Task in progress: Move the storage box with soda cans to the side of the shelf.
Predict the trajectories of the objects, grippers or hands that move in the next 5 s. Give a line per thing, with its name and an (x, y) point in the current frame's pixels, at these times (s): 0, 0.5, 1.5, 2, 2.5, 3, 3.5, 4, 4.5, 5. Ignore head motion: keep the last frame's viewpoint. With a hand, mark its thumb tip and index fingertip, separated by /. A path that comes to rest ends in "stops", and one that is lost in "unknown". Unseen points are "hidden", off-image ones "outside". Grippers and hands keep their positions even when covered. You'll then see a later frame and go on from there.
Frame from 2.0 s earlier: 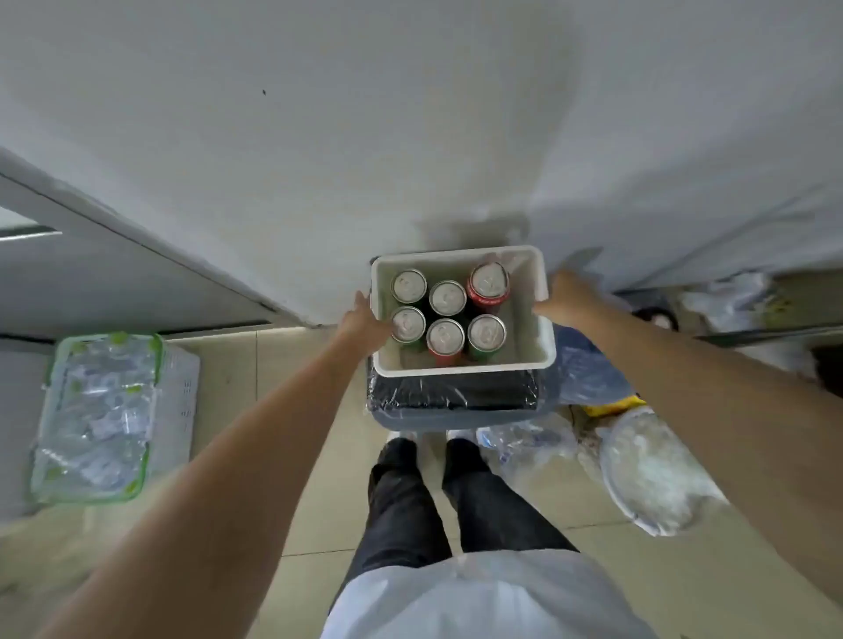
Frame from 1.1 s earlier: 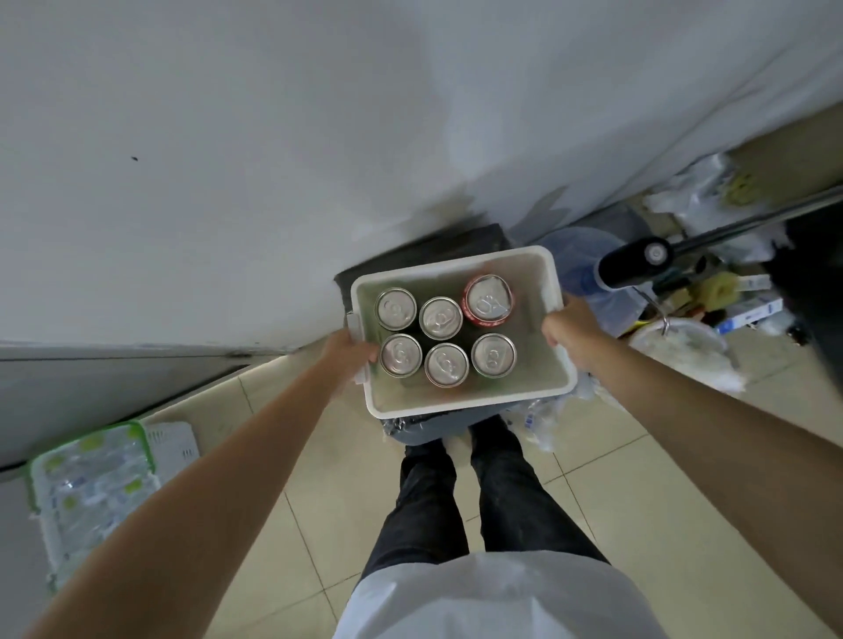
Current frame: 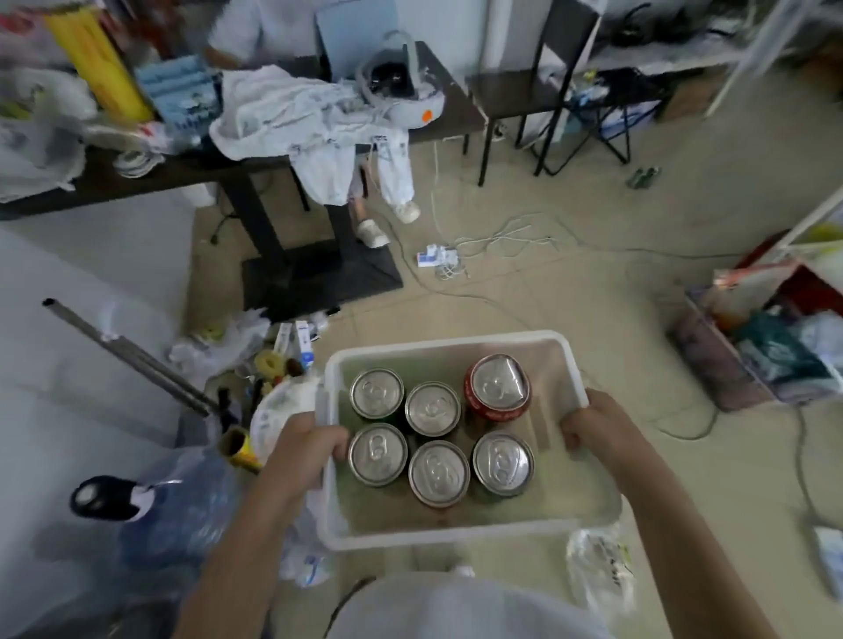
white plastic storage box: (464, 440) (633, 237) (728, 31) outside outside outside outside outside outside (641, 49)
green Sprite can: (378, 398) (574, 200) (696, 11) outside outside outside outside outside (684, 7) (639, 62)
wide red cola can: (498, 389) (668, 218) (753, 23) outside outside outside outside outside outside (629, 46)
green Sprite can: (378, 456) (563, 239) (684, 36) outside outside outside outside outside (701, 4) (652, 56)
green Sprite can: (502, 465) (655, 268) (739, 54) (772, 9) outside outside outside outside outside (644, 45)
green Sprite can: (433, 411) (610, 224) (716, 29) outside outside outside outside outside (684, 5) (636, 57)
slim red cola can: (439, 476) (604, 263) (707, 51) (746, 6) outside outside outside outside (701, 0) (650, 50)
left hand: (339, 451)/(329, 444) (536, 228)/(535, 223) (666, 32)/(670, 20) outside outside outside outside outside (696, 14)/(703, 3) (654, 65)/(656, 58)
right hand: (568, 441)/(565, 427) (714, 263)/(700, 266) (773, 59)/(778, 49) (804, 9)/(799, 17) outside outside outside outside outside/(675, 0) (630, 45)/(622, 50)

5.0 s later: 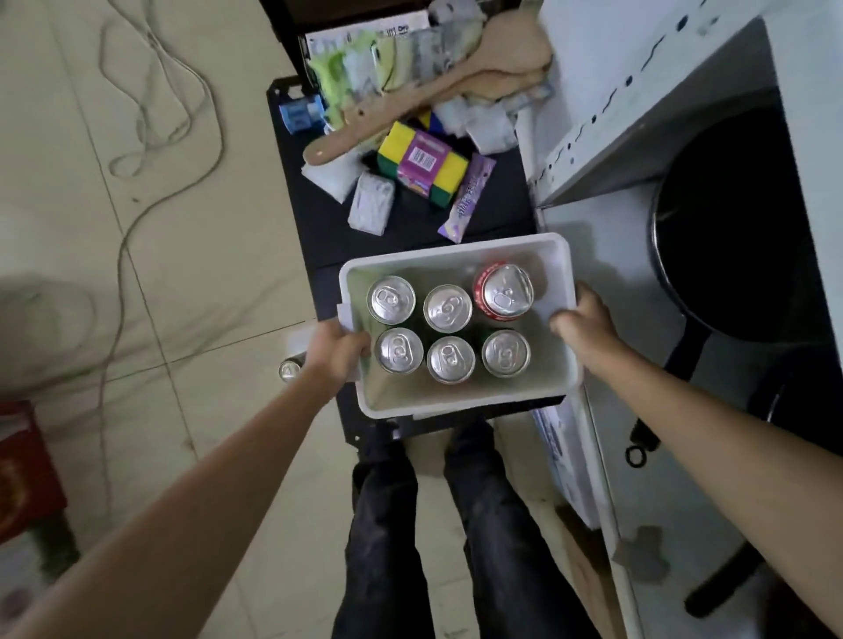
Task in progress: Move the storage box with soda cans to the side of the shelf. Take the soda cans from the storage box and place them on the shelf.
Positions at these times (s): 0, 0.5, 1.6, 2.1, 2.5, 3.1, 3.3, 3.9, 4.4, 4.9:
green Sprite can: (391, 302) (395, 301) hidden outside outside stops
wide red cola can: (503, 291) (505, 289) hidden outside outside stops
green Sprite can: (399, 352) (406, 354) (406, 354) (406, 354) (406, 354) (406, 354) (412, 355) (501, 378) hidden outside
green Sprite can: (506, 353) (505, 350) (505, 350) (505, 350) (505, 350) (505, 350) (501, 347) (657, 499) hidden outside
left hand: (358, 348)/(357, 348) (361, 309)/(350, 274) unknown
right hand: (553, 321)/(547, 297) (514, 307)/(527, 256) unknown

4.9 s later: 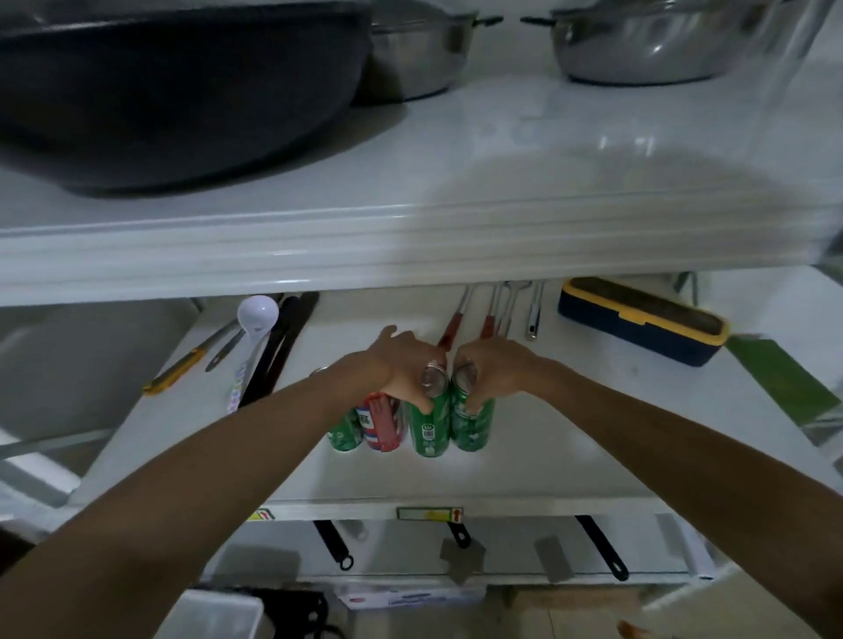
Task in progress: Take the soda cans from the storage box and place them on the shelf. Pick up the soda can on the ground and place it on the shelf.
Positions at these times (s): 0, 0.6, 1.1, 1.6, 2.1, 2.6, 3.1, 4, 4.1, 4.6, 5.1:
green Sprite can: outside outside outside outside outside (268, 494) (538, 388) (520, 409) (520, 409) hidden hidden
slim red cola can: outside outside outside outside outside (326, 511) (577, 387) (563, 414) stops
left hand: (431, 412)/(443, 368) (343, 373)/(329, 300) outside outside outside (279, 510)/(278, 438) (547, 394)/(544, 344) (453, 382)/(434, 326) (360, 429)/(348, 376) outside outside
right hand: (467, 413)/(456, 371) (363, 367)/(365, 291) outside/(84, 591) outside outside (332, 526)/(319, 478) (584, 395)/(569, 363) (485, 377)/(453, 301) (403, 411)/(375, 340) outside outside

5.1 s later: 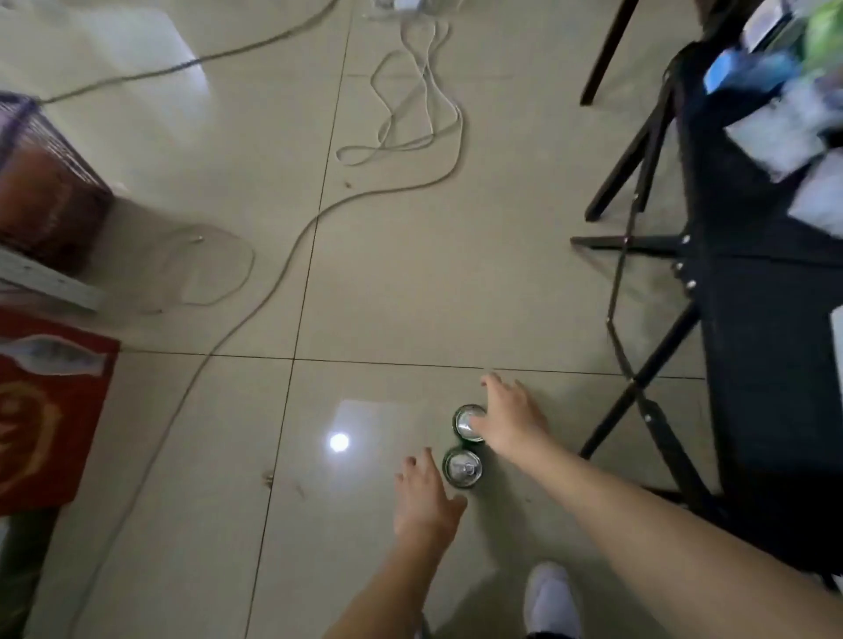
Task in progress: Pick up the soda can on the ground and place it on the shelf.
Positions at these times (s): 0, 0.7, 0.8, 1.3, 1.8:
dark green can: (462, 468) (446, 470) (457, 491) hidden hidden
dark green can: (470, 423) (488, 455) (502, 482) hidden hidden
left hand: (458, 495)/(424, 448) (477, 498)/(432, 465) (483, 543)/(434, 469) unknown
right hand: (474, 416)/(482, 388) (485, 481)/(484, 421) (510, 537)/(491, 434) unknown

